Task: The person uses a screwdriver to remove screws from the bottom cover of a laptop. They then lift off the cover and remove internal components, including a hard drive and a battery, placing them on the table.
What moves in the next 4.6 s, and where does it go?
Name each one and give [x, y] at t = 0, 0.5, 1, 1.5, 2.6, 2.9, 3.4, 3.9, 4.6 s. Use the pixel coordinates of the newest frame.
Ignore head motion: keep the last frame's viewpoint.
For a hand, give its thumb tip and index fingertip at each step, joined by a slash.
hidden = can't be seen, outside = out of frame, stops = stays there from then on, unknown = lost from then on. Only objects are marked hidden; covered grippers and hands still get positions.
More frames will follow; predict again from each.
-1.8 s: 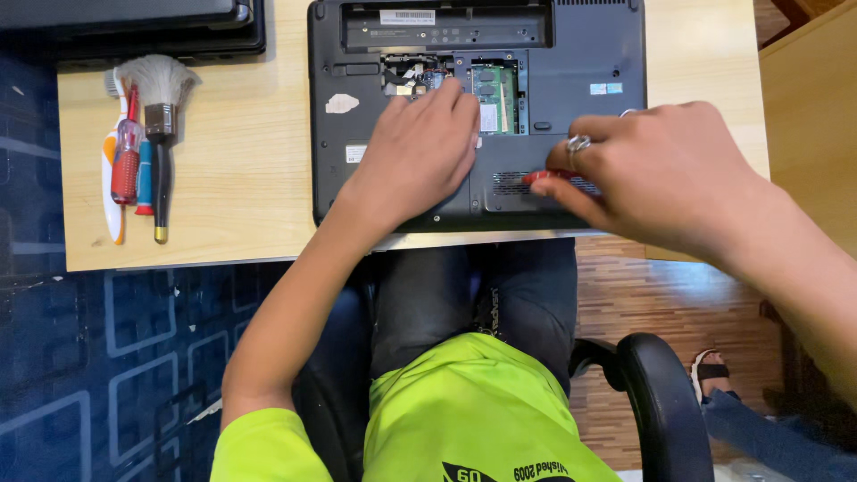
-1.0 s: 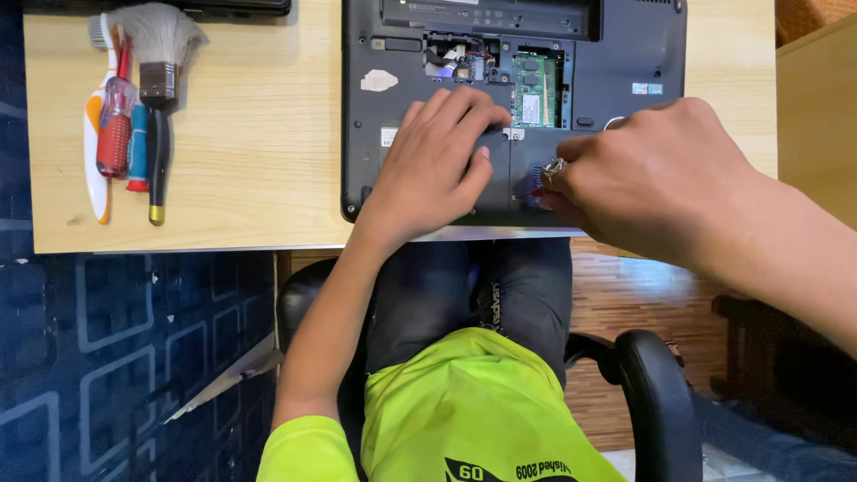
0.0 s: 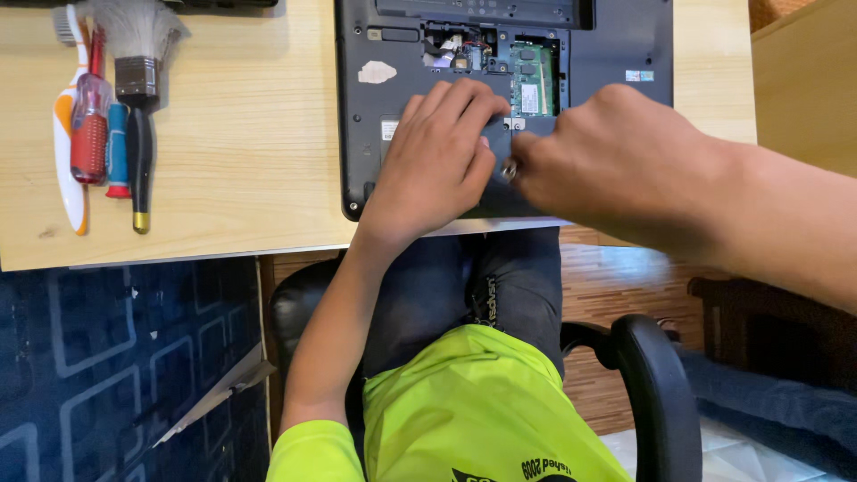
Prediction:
left hand: [480, 144]/[503, 115] [479, 143]/[502, 117] [485, 143]/[508, 117] [520, 219]/[526, 112] [521, 216]/[525, 111] [523, 217]/[526, 111] [516, 210]/[525, 112] [522, 216]/[526, 114] [526, 220]/[509, 118]
right hand: [575, 157]/[566, 181] [565, 173]/[554, 195] [577, 159]/[588, 190] [562, 175]/[568, 200] [522, 183]/[570, 193] [555, 172]/[545, 167] [524, 209]/[568, 181] [529, 190]/[573, 193] [550, 180]/[602, 181]

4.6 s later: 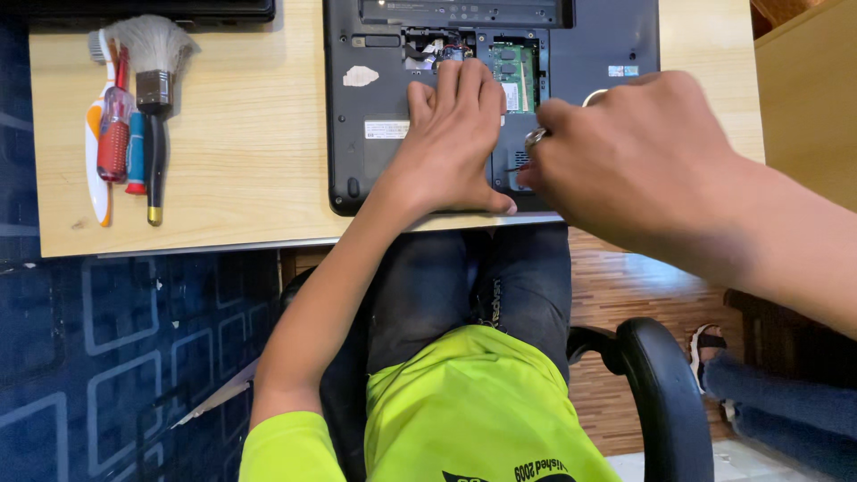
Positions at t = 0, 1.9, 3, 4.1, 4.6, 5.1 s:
small red precision screwdriver: [522, 170] [735, 105] [722, 110] [731, 97] [722, 106] [723, 102]
large black vented hard drive cover: [516, 158] hidden outside outside hidden hidden
right hand: [521, 172]/[575, 172] [729, 96]/[728, 118] [718, 102]/[716, 120] [725, 95]/[734, 99] [719, 106]/[727, 107] [722, 106]/[729, 106]

